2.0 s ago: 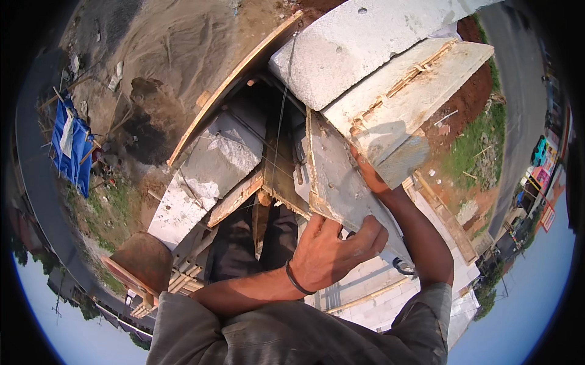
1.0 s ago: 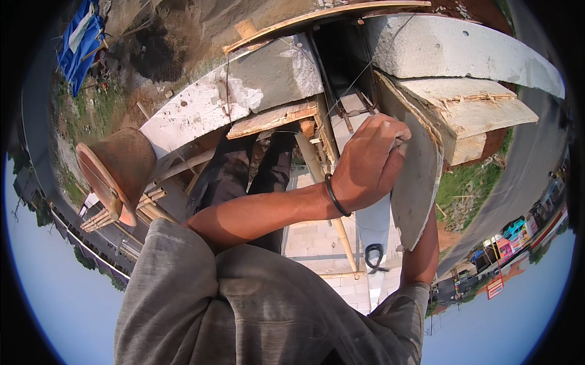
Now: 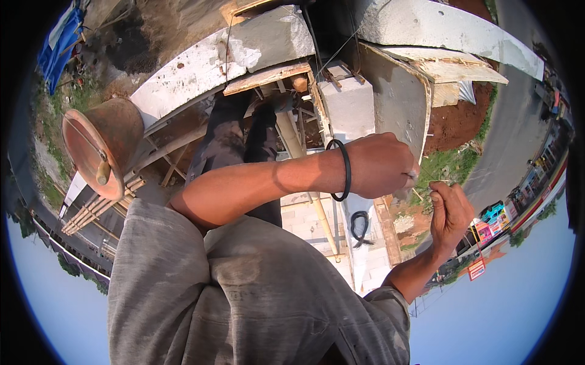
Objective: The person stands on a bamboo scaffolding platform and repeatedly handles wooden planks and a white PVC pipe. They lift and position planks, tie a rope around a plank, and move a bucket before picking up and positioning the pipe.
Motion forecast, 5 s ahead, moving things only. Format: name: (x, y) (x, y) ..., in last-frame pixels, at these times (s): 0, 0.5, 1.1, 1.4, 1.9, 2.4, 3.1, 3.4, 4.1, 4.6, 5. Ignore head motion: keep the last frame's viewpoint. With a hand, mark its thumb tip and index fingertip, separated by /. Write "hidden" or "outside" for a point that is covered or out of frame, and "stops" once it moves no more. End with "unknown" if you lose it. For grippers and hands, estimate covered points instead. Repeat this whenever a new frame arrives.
grey cement-stained plywood board: (402, 105) (402, 105) (402, 105) (397, 114) stops
thin metal tie wire: (423, 188) (363, 140) (341, 111) (348, 137) (332, 148) (332, 149) (330, 148) (327, 144) (331, 143) (327, 146) (326, 146)
left hand: (407, 181)/(397, 181) (361, 84)/(369, 98) (362, 64)/(364, 63) (360, 68)/(361, 64) (359, 58)/(364, 63) (361, 57)/(365, 62) (360, 54)/(366, 63) stops
right hand: (431, 190)/(435, 182) (356, 155)/(343, 154) (324, 119)/(325, 109) (425, 116)/(439, 113) (418, 109)/(417, 107) (419, 109)/(419, 109) (418, 110)/(418, 107) (414, 111)/(416, 108) (409, 109)/(412, 106) (412, 111)/(413, 107) (415, 111)/(416, 105)

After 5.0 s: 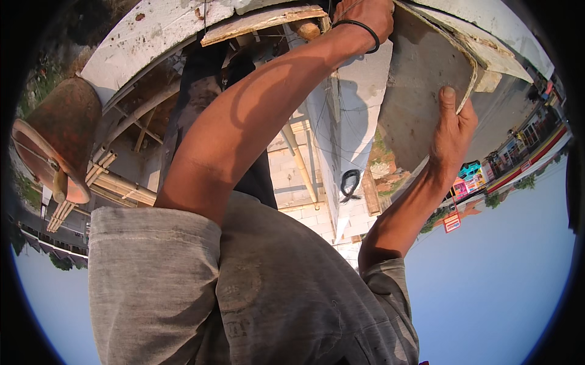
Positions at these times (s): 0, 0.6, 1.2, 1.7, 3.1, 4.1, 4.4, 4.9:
grey cement-stained plywood board: (424, 80) (426, 79) (422, 79) (420, 73) (416, 73) (409, 63) (392, 55) (381, 76)
thin metal tie wire: (327, 105) (337, 104) (340, 102) (341, 97) (349, 110) (350, 108) (336, 116) (306, 131)
left hand: (381, 2)/(381, 13) (375, 5)/(377, 12) (377, 1)/(375, 16) (380, 8)/(383, 17) (383, 12)/(375, 19) (369, 11)/(370, 18) (354, 20)/(353, 15) (355, 18)/(352, 14)
right hand: (446, 84)/(442, 75) (448, 86)/(441, 80) (447, 83)/(435, 87) (443, 83)/(436, 76) (443, 81)/(435, 72) (424, 80)/(427, 66) (407, 77)/(423, 64) (402, 82)/(420, 68)

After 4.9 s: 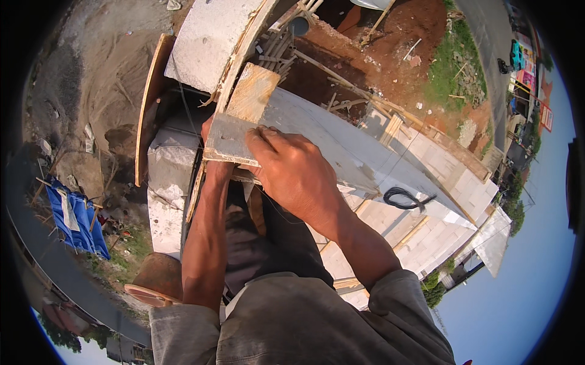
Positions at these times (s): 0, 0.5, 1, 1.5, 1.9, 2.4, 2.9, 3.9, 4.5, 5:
grey cement-stained plywood board: (274, 151) (272, 144) (260, 140) (263, 131) (265, 122) (286, 131) (286, 131) (297, 143) (297, 141) (294, 129)
thin metal tie wire: (285, 217) (285, 220) (284, 228) (282, 223) (291, 223) (256, 222) (325, 239) (287, 99) (286, 107) (293, 198)
left hand: (238, 119)/(238, 116) (239, 117)/(237, 113) (241, 121)/(240, 117) (235, 115)/(236, 112) (235, 126)/(234, 120) (225, 212)/(241, 209) (215, 228)/(275, 210) (288, 198)/(255, 172) (299, 197)/(265, 165) (276, 210)/(274, 173)
right hand: (258, 164)/(258, 137) (262, 156)/(262, 139) (254, 160)/(255, 137) (252, 157)/(258, 134) (252, 151)/(260, 127) (247, 244)/(257, 211) (370, 229)/(367, 222) (306, 93)/(293, 93) (306, 104)/(291, 98) (312, 213)/(299, 198)

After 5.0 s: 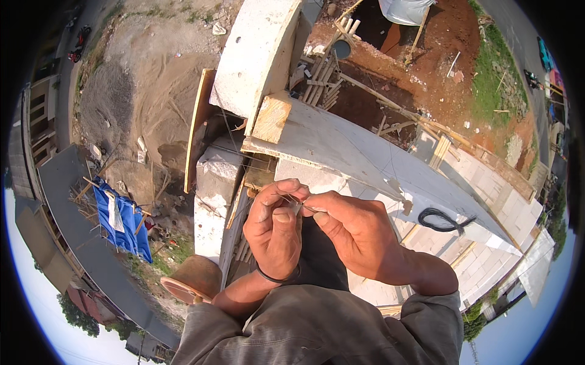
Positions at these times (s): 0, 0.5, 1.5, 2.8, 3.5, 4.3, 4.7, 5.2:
grey cement-stained plywood board: (311, 153) (311, 153) (311, 153) (311, 153) (307, 139) (302, 144) (300, 143) (299, 147)
thin metal tie wire: (300, 203) (274, 234) (258, 278) (281, 204) (341, 211) (333, 221) (328, 211) (332, 208)
left hand: (284, 210)/(288, 183) (261, 235)/(269, 230) (224, 245)/(243, 252) (262, 184)/(269, 189) (288, 130)/(295, 128) (283, 127)/(291, 123) (279, 127)/(286, 121) (283, 122)/(294, 118)
right hand: (315, 216)/(305, 203) (271, 243)/(267, 239) (270, 288)/(273, 277) (278, 203)/(274, 215) (300, 114)/(341, 132) (292, 121)/(339, 139) (290, 127)/(336, 141) (287, 129)/(332, 144)

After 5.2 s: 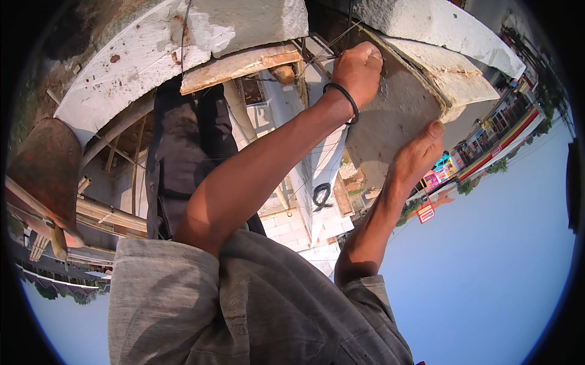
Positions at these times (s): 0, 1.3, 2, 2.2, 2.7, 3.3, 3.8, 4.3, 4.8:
grey cement-stained plywood board: (398, 109) (394, 112) (361, 98) (355, 98) (359, 92) (370, 97) (372, 105) (365, 99) (372, 95)
thin metal tie wire: (329, 155) (328, 157) (308, 95) (314, 81) (316, 86) (327, 81) (367, 114) (355, 105) (394, 66)
left hand: (377, 59)/(380, 65) (375, 59)/(371, 64) (307, 86)/(304, 103) (304, 97)/(297, 113) (305, 104)/(307, 110) (315, 96)/(307, 108) (406, 87)/(383, 91) (394, 71)/(364, 84) (389, 68)/(380, 80)
right hand: (441, 121)/(420, 141) (439, 115)/(416, 127) (377, 162)/(367, 153) (375, 158)/(370, 151) (372, 156)/(367, 153) (375, 159)/(382, 137) (361, 157)/(379, 142) (351, 145)/(374, 140) (371, 134)/(385, 132)

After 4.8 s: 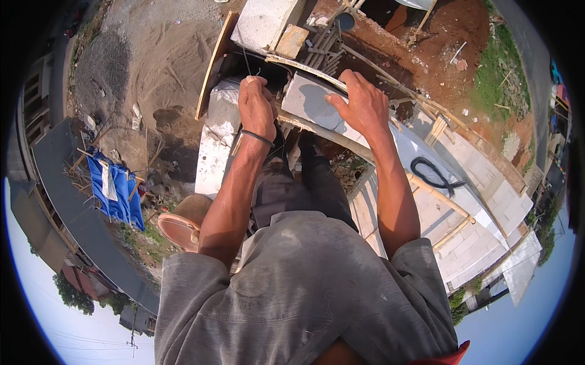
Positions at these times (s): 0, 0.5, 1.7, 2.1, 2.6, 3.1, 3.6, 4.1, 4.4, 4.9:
grey cement-stained plywood board: (320, 75) (333, 69) (333, 62) (342, 55) (346, 52) (333, 61) (334, 77) stops
thin metal tie wire: (258, 75) (330, 90) (333, 78) (333, 77) (332, 72) (341, 73) (316, 113) (350, 121) (332, 73) (380, 86)
left hand: (256, 79)/(265, 85) (323, 93)/(327, 92) (324, 79)/(334, 80) (326, 79)/(332, 75) (326, 74)/(335, 75) (338, 79)/(341, 81) (321, 120)/(325, 119) (284, 147)/(275, 150) (245, 83)/(237, 88) (267, 52)/(258, 60)
right hand: (331, 98)/(347, 84) (360, 79)/(357, 74) (357, 83)/(361, 80) (372, 77)/(381, 86) (383, 74)/(392, 91) (365, 83)/(368, 79) (329, 135)/(309, 115) (442, 112)/(436, 100) (487, 107)/(487, 100) (463, 139)/(461, 138)

